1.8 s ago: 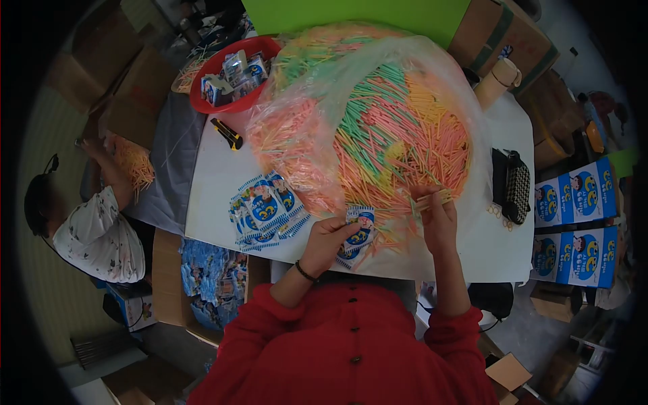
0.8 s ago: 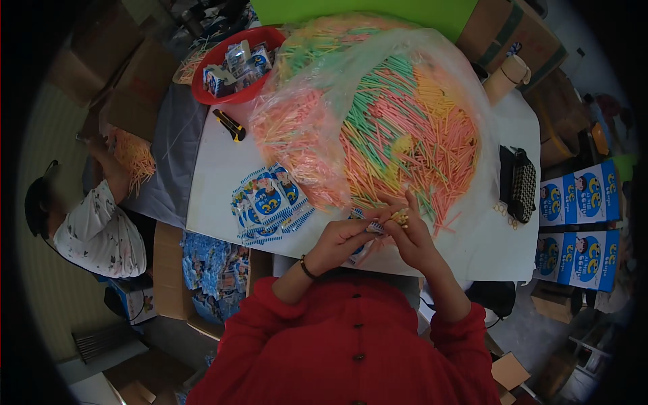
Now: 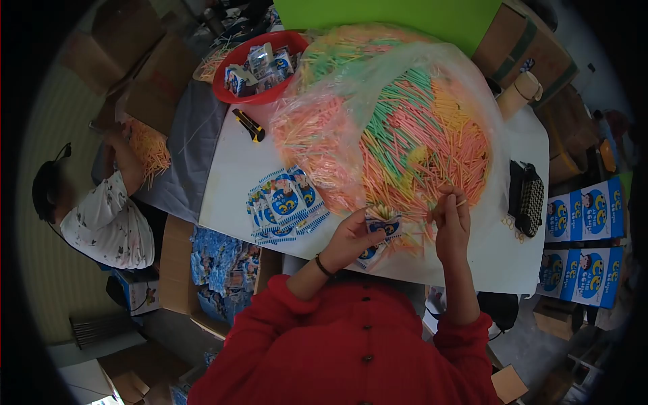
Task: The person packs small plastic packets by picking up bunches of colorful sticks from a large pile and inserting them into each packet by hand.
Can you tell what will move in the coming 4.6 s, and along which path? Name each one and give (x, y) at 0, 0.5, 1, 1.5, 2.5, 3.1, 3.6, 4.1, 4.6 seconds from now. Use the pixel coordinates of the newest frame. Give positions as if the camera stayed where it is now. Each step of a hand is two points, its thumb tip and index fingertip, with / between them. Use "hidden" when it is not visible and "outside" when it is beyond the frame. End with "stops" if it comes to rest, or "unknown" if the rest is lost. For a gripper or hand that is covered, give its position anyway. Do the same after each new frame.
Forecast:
blue and white packet: (381, 230) (374, 234) (292, 199) stops
blue and white packet: hidden hidden hidden hidden hidden (363, 235) (367, 222) (379, 235) (381, 232)
bunch of colorful sticks: hidden hidden hidden hidden (414, 171) (422, 205) (447, 199) (434, 219) (411, 219)
left hand: (381, 234)/(386, 211) (365, 232)/(368, 220) (330, 282)/(349, 277) (350, 265)/(361, 255) (352, 234)/(352, 222) (361, 233)/(355, 228) (362, 220)/(368, 213) (381, 233)/(387, 227) (381, 242)/(391, 232)
right hand: (450, 198)/(441, 190) (395, 230)/(398, 222) (383, 273)/(381, 251) (411, 255)/(411, 240) (408, 181)/(409, 175) (422, 206)/(419, 199) (446, 198)/(443, 191) (442, 214)/(434, 210) (406, 220)/(399, 217)

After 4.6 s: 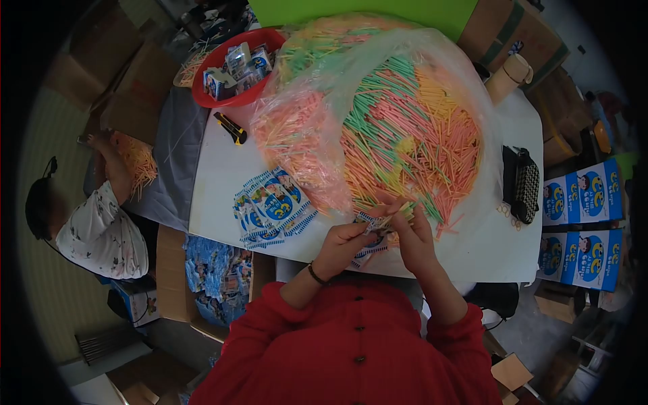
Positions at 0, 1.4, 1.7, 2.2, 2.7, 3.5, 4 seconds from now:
blue and white packet: (371, 229) (382, 203) (361, 216) (268, 191) (269, 198) stops
blue and white packet: hidden hidden hidden hidden (362, 236) (345, 215) (335, 187)
bunch of colorful sticks: (399, 215) (383, 196) hidden hidden hidden hidden hidden
bunch of colorful sticks: hidden hidden hidden hidden (392, 145) (435, 189) (442, 188)
left hand: (370, 239)/(380, 229) (384, 212)/(389, 185) (363, 216)/(359, 192) (292, 197)/(282, 187) (359, 234)/(345, 224) (334, 208)/(345, 206) (315, 180)/(324, 177)
right hand: (393, 216)/(386, 213) (399, 210)/(403, 194) (386, 211)/(388, 206) (360, 157)/(366, 148) (388, 154)/(391, 152) (449, 177)/(440, 169) (443, 184)/(439, 178)

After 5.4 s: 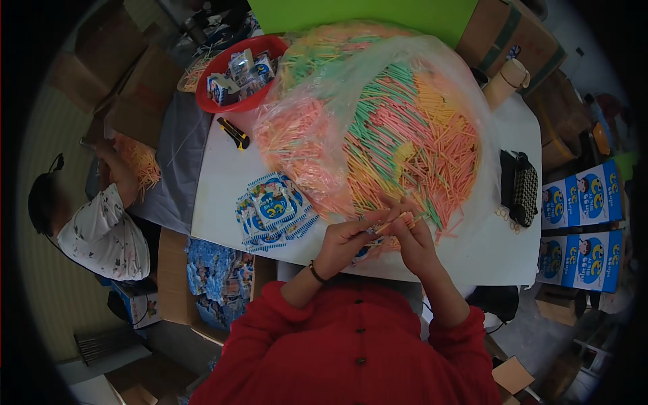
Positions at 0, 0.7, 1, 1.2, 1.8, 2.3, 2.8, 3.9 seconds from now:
blue and white packet: (373, 233) (379, 223) (352, 226) (276, 195) stops
bunch of colorful sticks: hidden hidden hidden hidden (416, 175) (423, 204) (422, 209) (364, 215)
left hand: (373, 236)/(379, 222) (376, 227)/(386, 207) (347, 224)/(346, 204) (278, 185)/(266, 167) (359, 239)/(351, 221) (358, 230)/(352, 222) (370, 223)/(374, 213) (368, 234)/(374, 215)
right hand: (395, 218)/(386, 219) (405, 210)/(391, 186) (422, 182)/(416, 182) (380, 180)/(387, 170) (408, 187)/(406, 180) (412, 207)/(410, 201) (436, 201)/(425, 198) (460, 184)/(437, 183)

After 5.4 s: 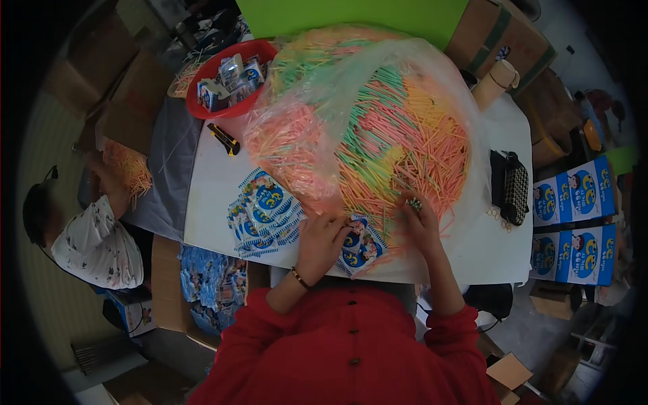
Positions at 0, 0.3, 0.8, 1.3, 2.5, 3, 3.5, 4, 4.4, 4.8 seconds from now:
blue and white packet: (352, 235) (334, 213) (359, 226) (330, 199) (362, 236) (363, 241) (294, 218) (269, 192) (259, 196) (259, 196)
bunch of colorful sticks: (413, 204) (429, 208) (433, 204) (430, 205) (383, 225) (381, 232) hidden hidden hidden hidden
bunch of yellow sticks: hidden hidden hidden hidden hidden hidden hidden hidden (391, 158) (411, 205)
left hand: (349, 235)/(344, 229) (336, 217)/(336, 212) (353, 224)/(359, 216) (338, 200)/(340, 179) (361, 240)/(369, 229) (368, 245)/(377, 231) (284, 209)/(281, 191) (287, 191)/(276, 173) (342, 209)/(335, 197) (350, 216)/(359, 209)
right hand: (406, 207)/(403, 198) (416, 208)/(412, 199) (436, 198)/(430, 195) (421, 206)/(415, 202) (373, 229)/(368, 221) (373, 235)/(367, 220) (434, 200)/(433, 193) (381, 181)/(383, 170) (388, 175)/(388, 167) (407, 209)/(403, 202)

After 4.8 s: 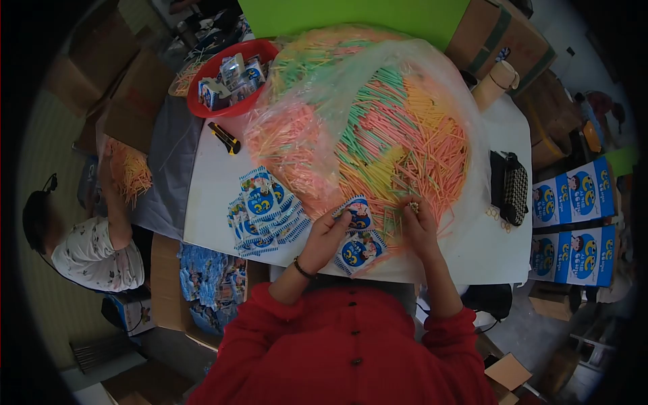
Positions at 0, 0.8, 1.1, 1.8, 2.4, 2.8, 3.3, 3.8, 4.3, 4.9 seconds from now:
blue and white packet: (353, 216) (357, 225) (363, 238) (368, 235) (293, 208) (263, 191) stops
blue and white packet: hidden hidden hidden hidden hidden hidden (360, 246) (349, 218) (355, 221) (356, 237)
bunch of yellow sticks: (411, 206) (397, 224) (399, 230) (393, 221) hidden hidden hidden hidden hidden hidden
bunch of colorful sticks: hidden hidden hidden hidden hidden hidden (407, 175) (427, 199) (432, 200) (386, 223)
left hand: (350, 216)/(360, 209) (352, 220)/(366, 219) (365, 239)/(374, 233) (367, 246)/(376, 240) (293, 213)/(292, 193) (261, 189)/(247, 174) (358, 243)/(349, 232) (347, 218)/(349, 211) (348, 217)/(359, 213) (364, 241)/(368, 233)
right hand: (407, 209)/(403, 202) (385, 225)/(381, 223) (413, 216)/(406, 217) (407, 204)/(398, 203) (432, 207)/(421, 180) (382, 177)/(384, 167) (400, 183)/(400, 177) (418, 202)/(414, 193) (433, 197)/(427, 192) (390, 215)/(378, 217)

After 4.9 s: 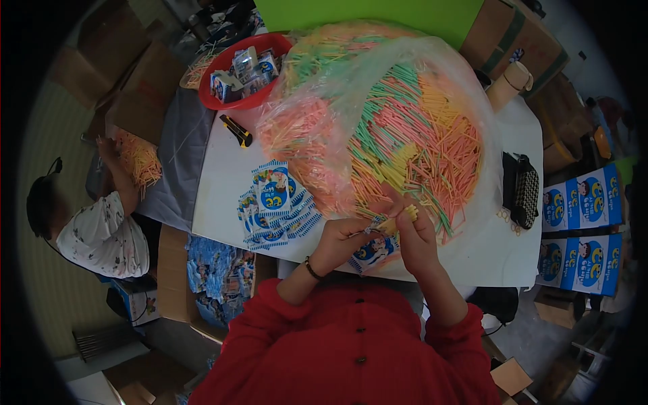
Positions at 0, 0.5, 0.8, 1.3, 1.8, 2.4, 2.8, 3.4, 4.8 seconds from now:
blue and white packet: (367, 233) (370, 235) (293, 206) (363, 236) (373, 240) (364, 246) (288, 204) (275, 189) (275, 189)
blue and white packet: hidden hidden hidden hidden hidden hidden (366, 245) (366, 245) (370, 231)
bunch of colorful sticks: (398, 220) (375, 226) hidden hidden hidden hidden hidden hidden hidden
small bunch of orange sticks: hidden hidden hidden (424, 189) (399, 233) (372, 236) hidden hidden hidden
bunch of yellow sticks: hidden hidden hidden hidden hidden hidden hidden (403, 158) (437, 209)
left hand: (375, 237)/(379, 229) (373, 239)/(380, 225) (294, 208)/(294, 199) (365, 242)/(370, 229) (373, 249)/(377, 233) (368, 250)/(372, 230) (299, 208)/(289, 191) (356, 234)/(349, 218) (373, 228)/(376, 225)
right hand: (403, 211)/(390, 213) (395, 236)/(390, 209) (456, 199)/(454, 190) (427, 208)/(425, 201) (390, 236)/(391, 222) (392, 232)/(381, 224) (423, 213)/(423, 199) (389, 176)/(392, 169) (449, 199)/(437, 197)

